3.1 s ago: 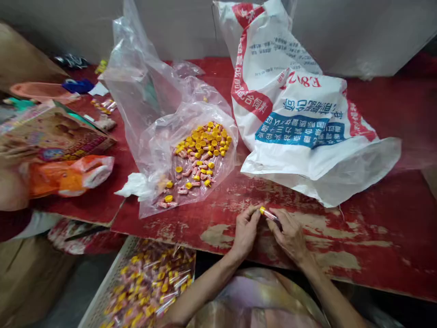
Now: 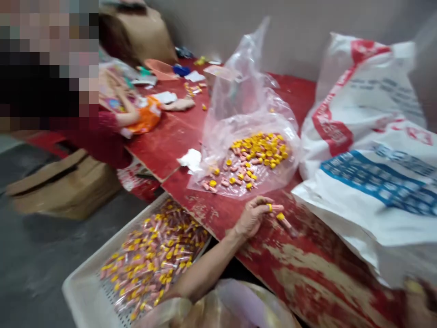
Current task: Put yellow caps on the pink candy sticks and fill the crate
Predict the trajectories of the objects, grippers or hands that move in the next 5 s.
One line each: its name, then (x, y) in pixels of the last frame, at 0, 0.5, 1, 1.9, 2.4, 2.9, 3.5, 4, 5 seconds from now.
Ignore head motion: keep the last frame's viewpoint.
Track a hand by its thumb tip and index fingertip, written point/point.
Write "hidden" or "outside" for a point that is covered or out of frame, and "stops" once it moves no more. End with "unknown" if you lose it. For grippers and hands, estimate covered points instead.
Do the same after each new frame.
pink stick with yellow cap: (283, 220) (283, 220) (283, 220) (283, 220) (283, 220) (283, 220) (286, 219) (309, 258) hidden
pink stick with yellow cap: (274, 208) (298, 243) (296, 241) (314, 260) (315, 260) (277, 239) hidden hidden hidden
clear plastic tube: hidden (317, 260) (324, 254) hidden hidden (283, 244) hidden hidden hidden
left hand: (276, 209)/(274, 205) (296, 240)/(295, 236) (292, 238)/(289, 233) (289, 247)/(300, 244) (274, 230)/(281, 222) (267, 227)/(270, 217) (286, 258)/(289, 245) (284, 248)/(287, 239) (275, 242)/(279, 225)

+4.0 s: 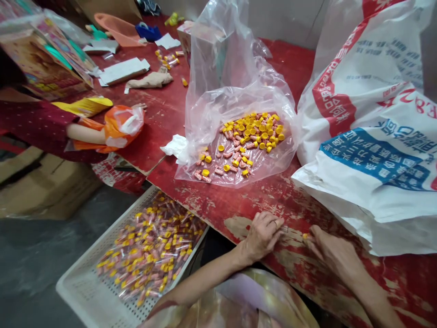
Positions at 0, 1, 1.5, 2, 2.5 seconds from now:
pink stick with yellow cap: (306, 237) hidden hidden hidden (289, 212)
left hand: (284, 232)/(286, 223) (274, 227)/(279, 211) (273, 223)/(279, 212) (275, 223)/(280, 216) (284, 234)/(268, 201)
right hand: (311, 239)/(317, 241) (282, 227)/(281, 217) (284, 219)/(290, 218) unknown

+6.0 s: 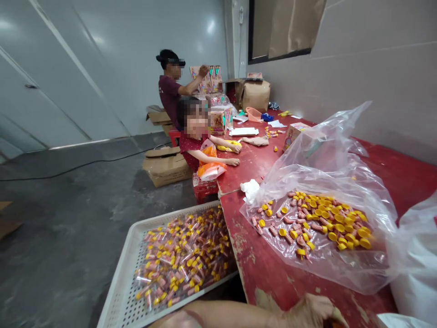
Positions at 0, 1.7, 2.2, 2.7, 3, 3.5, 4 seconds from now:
pink stick with yellow cap: hidden outside outside (346, 318) (349, 325) outside outside
left hand: outside outside outside (349, 322)/(343, 309) (349, 327)/(340, 310) (343, 321)/(352, 323) outside

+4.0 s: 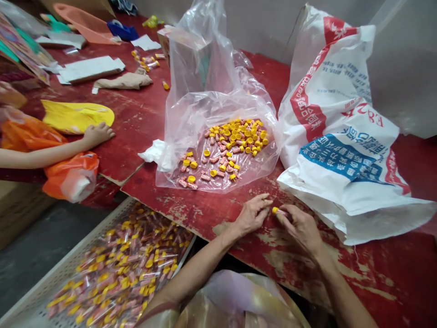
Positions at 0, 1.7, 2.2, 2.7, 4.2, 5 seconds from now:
pink stick with yellow cap: (277, 211) (166, 225) hidden hidden hidden hidden
clear plastic tube: (283, 214) (173, 225) hidden hidden hidden hidden
pink stick with yellow cap: hidden hidden hidden hidden (289, 223) (296, 237)
left hand: (266, 208)/(274, 203) (162, 224)/(161, 220) unknown

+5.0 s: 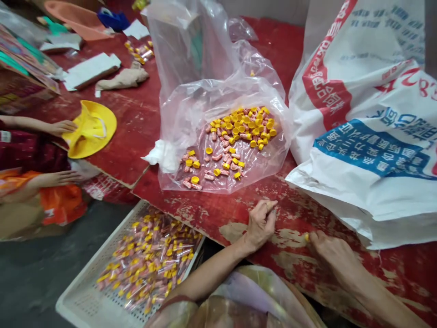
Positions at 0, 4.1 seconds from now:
left hand: (273, 212)/(281, 203) (271, 225)/(267, 213)
right hand: (324, 244)/(313, 244) (335, 245)/(344, 230)

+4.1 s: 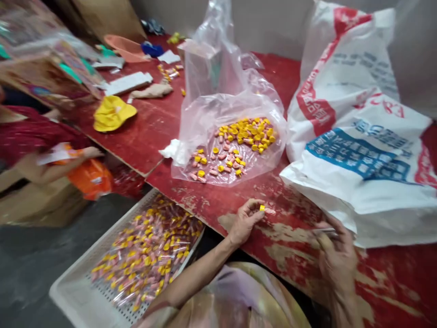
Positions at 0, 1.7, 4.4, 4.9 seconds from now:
pink stick with yellow cap: (266, 210) (285, 221) hidden hidden
pink stick with yellow cap: hidden hidden (241, 159) (281, 214)
clear plastic tube: hidden hidden (309, 223) (287, 221)
left hand: (265, 212)/(263, 204) (270, 219)/(273, 208) (244, 157)/(238, 158) (281, 213)/(285, 212)
right hand: (323, 235)/(333, 224) (289, 230)/(283, 228) (302, 223)/(300, 209) (286, 224)/(284, 213)

